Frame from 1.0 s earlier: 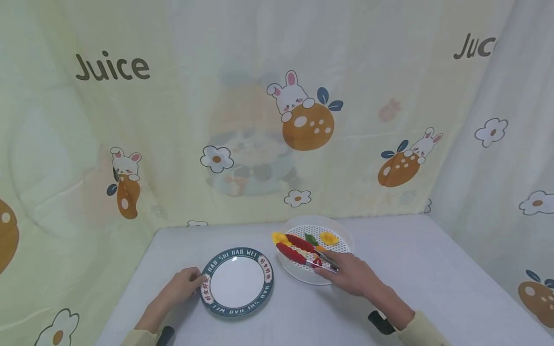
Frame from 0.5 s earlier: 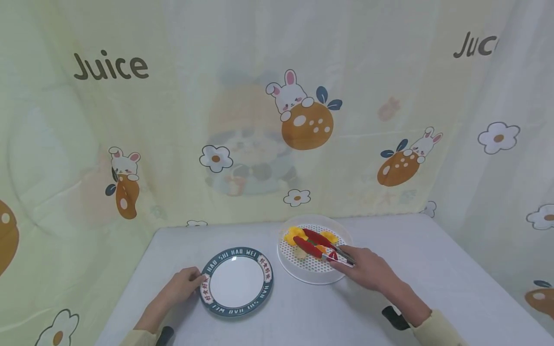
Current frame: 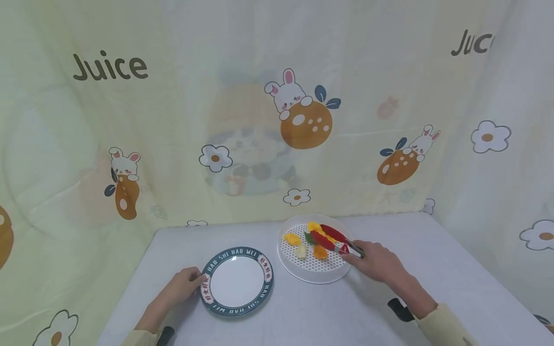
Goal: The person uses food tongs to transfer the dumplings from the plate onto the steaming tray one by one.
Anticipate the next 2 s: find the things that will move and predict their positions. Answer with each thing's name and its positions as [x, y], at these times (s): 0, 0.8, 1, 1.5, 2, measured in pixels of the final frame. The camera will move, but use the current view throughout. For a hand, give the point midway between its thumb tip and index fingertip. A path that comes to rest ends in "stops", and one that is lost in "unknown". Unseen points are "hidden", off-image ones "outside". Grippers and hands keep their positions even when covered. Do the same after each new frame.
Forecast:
red-tipped metal tongs: [338, 243] [343, 243] [343, 243] [342, 240] [300, 272]
right hand: [355, 249] [360, 250] [360, 250] [356, 248] [316, 278]

